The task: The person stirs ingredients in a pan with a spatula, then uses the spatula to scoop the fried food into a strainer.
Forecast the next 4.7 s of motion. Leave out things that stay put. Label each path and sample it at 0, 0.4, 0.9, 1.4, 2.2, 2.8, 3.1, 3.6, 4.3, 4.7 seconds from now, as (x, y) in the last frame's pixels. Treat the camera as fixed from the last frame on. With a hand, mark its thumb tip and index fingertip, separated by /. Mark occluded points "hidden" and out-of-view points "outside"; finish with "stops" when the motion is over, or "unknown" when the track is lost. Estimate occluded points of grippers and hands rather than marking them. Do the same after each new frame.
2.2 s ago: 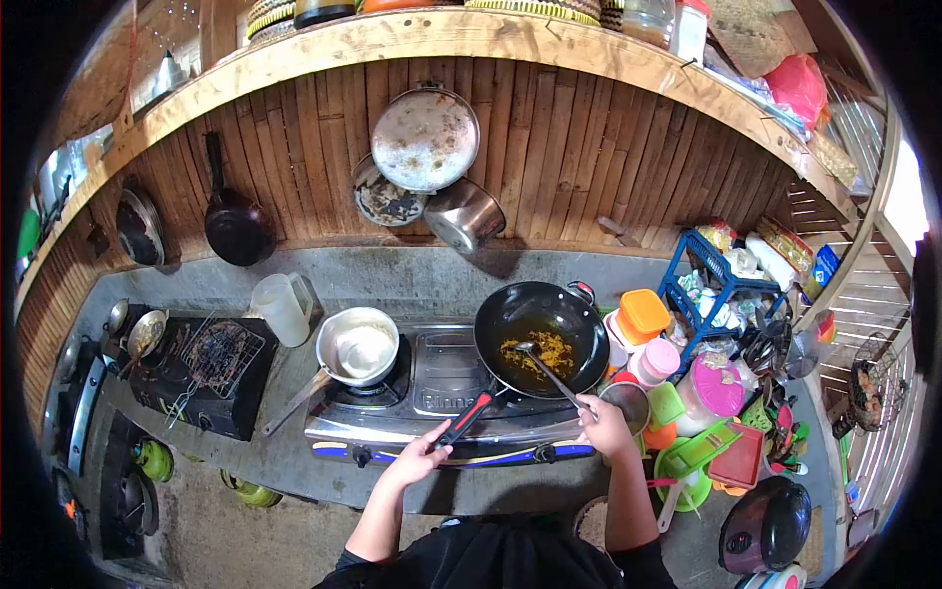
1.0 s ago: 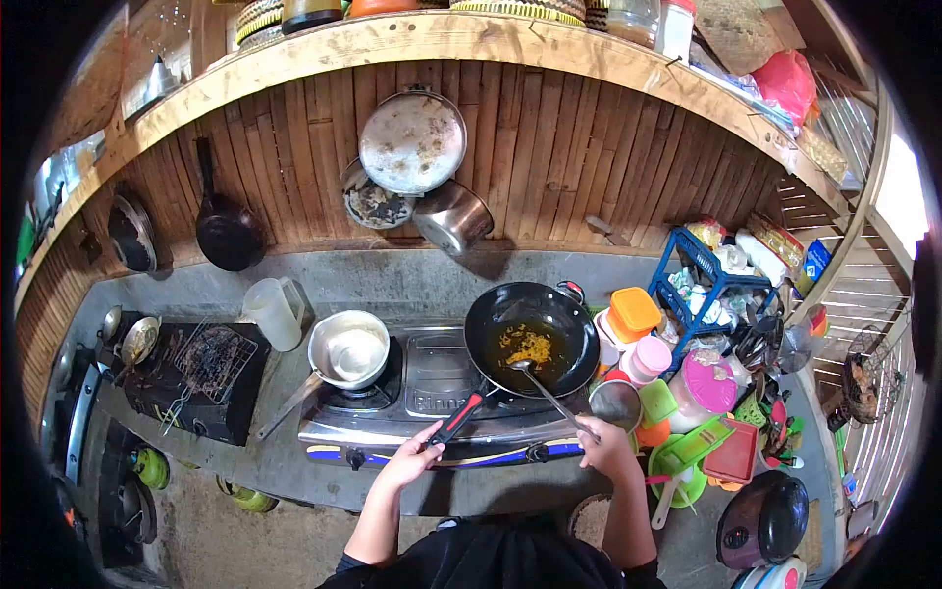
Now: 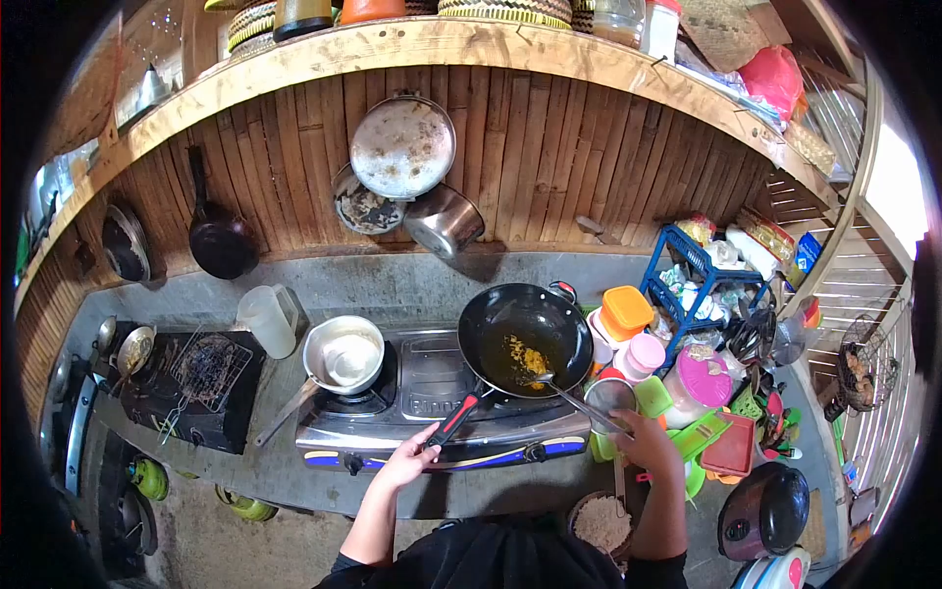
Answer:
long-handled metal spatula: (578, 403) (572, 395) (551, 360) (565, 386) (569, 385) (558, 356) (563, 365) (584, 394) (581, 404) (582, 403)
right hand: (620, 436)/(618, 411) (610, 429)/(604, 419) (573, 398)/(569, 388) (600, 420)/(595, 402) (603, 420)/(600, 406) (581, 389)/(580, 375) (594, 395)/(591, 381) (622, 419)/(618, 408) (628, 426)/(624, 417) (631, 427)/(625, 417)

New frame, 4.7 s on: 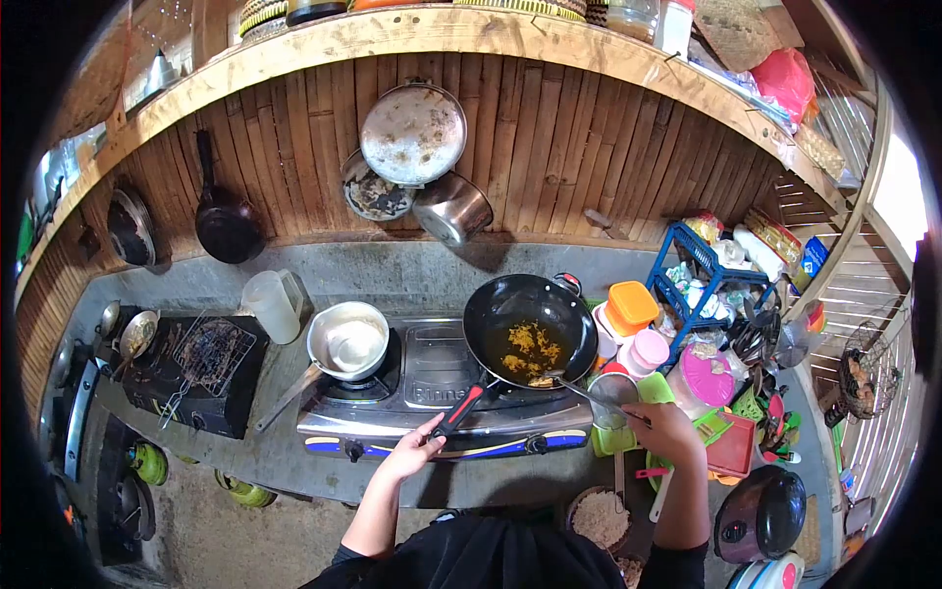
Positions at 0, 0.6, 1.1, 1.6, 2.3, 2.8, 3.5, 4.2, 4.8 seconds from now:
long-handled metal spatula: (586, 395) (558, 363) (571, 367) (581, 399) (557, 352) (579, 381) (568, 389) (562, 356) (587, 397)
right hand: (634, 421)/(629, 411) (585, 394)/(584, 382) (602, 398)/(600, 384) (616, 432)/(613, 418) (581, 386)/(581, 372) (612, 417)/(608, 401) (602, 420)/(598, 407) (589, 387)/(587, 376) (628, 430)/(624, 418)

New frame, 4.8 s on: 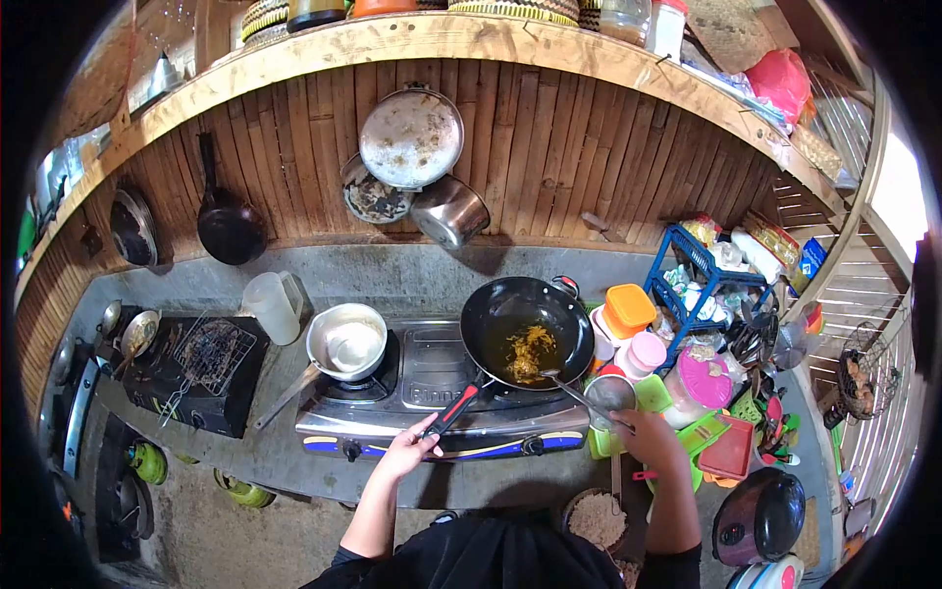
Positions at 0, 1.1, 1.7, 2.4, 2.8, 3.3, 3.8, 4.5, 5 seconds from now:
long-handled metal spatula: (581, 398) (549, 357) (581, 398) (566, 373) (547, 359) (559, 395) (592, 401) (555, 360) (560, 390)
right hand: (622, 430)/(619, 419) (575, 394)/(575, 378) (618, 430)/(617, 413) (589, 406)/(595, 391) (566, 392)/(568, 378) (600, 430)/(602, 415) (628, 430)/(627, 418) (572, 396)/(577, 383) (596, 427)/(596, 412)

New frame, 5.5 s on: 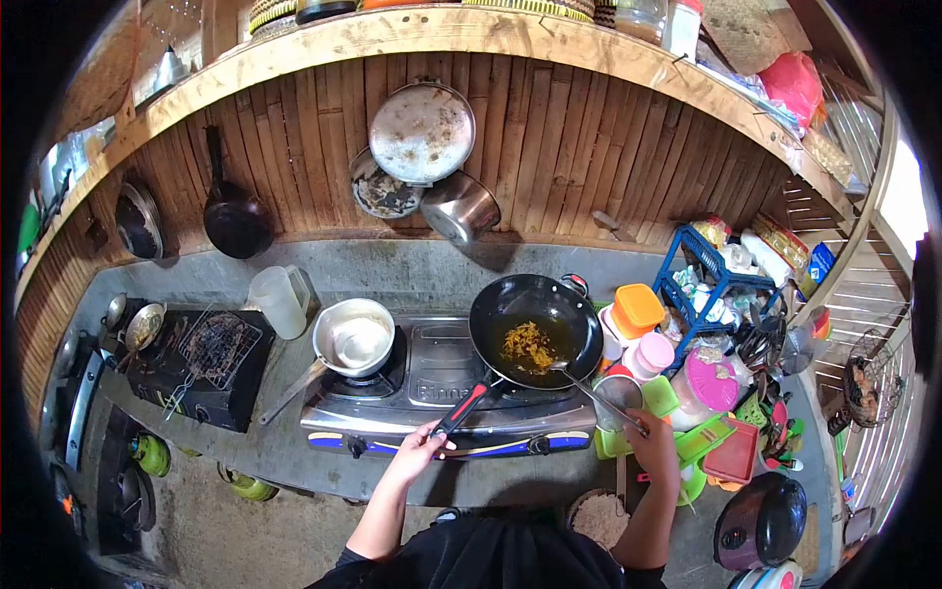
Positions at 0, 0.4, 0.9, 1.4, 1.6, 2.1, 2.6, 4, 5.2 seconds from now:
long-handled metal spatula: (596, 396) (570, 370) (552, 376) (600, 388) (595, 375) (560, 366) (588, 393) (588, 378) (564, 364)
right hand: (630, 427)/(633, 413) (593, 409)/(597, 395) (587, 418)/(588, 403) (637, 420)/(638, 408) (624, 413)/(626, 401) (581, 412)/(583, 396) (629, 430)/(631, 416) (616, 416)/(617, 399) (590, 396)/(591, 383)

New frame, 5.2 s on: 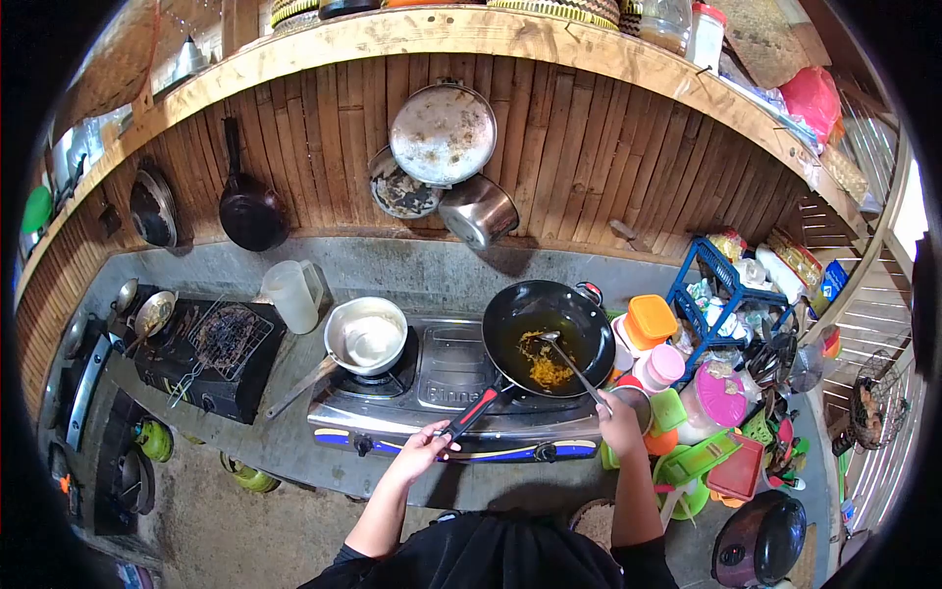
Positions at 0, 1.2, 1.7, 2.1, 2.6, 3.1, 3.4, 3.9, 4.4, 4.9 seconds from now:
long-handled metal spatula: (575, 373) (608, 403) (577, 381) (583, 363) (603, 401) (588, 397) (580, 377) (590, 381) (600, 403) (599, 404)
right hand: (600, 406)/(601, 393) (648, 434)/(647, 421) (606, 417)/(607, 402) (605, 399)/(606, 386) (638, 433)/(636, 419) (622, 433)/(622, 418) (606, 410)/(606, 396) (618, 415)/(617, 402) (639, 435)/(634, 421) (635, 438)/(634, 423)

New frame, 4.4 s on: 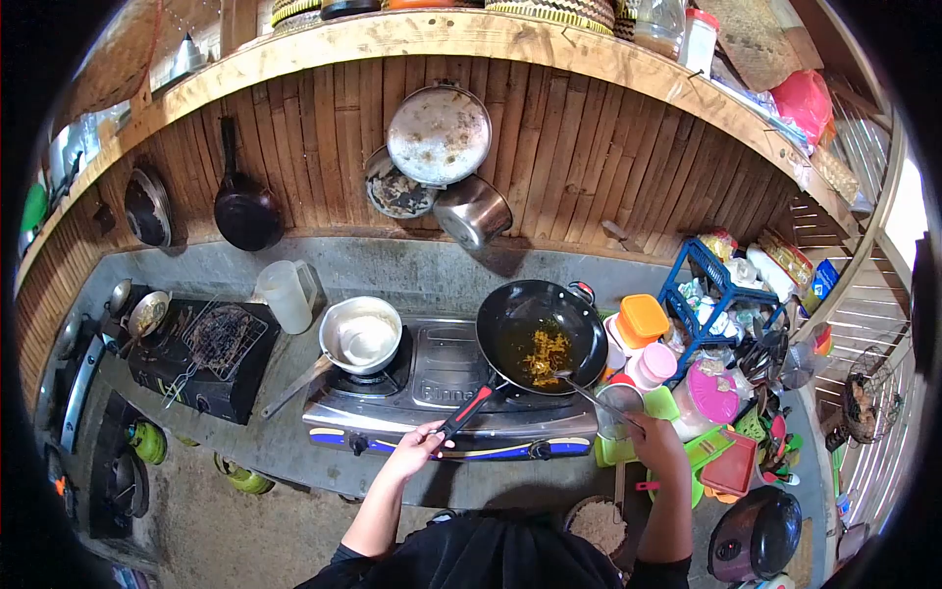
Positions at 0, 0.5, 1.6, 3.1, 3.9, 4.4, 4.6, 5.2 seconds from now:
long-handled metal spatula: (595, 399) (594, 401) (585, 377) (612, 396) (604, 395) (583, 364) (582, 363) (596, 400)
right hand: (634, 430)/(629, 417) (630, 434)/(629, 419) (618, 410)/(616, 397) (662, 418)/(656, 409) (646, 421)/(643, 412) (610, 400)/(610, 387) (608, 400)/(607, 386) (632, 434)/(630, 420)

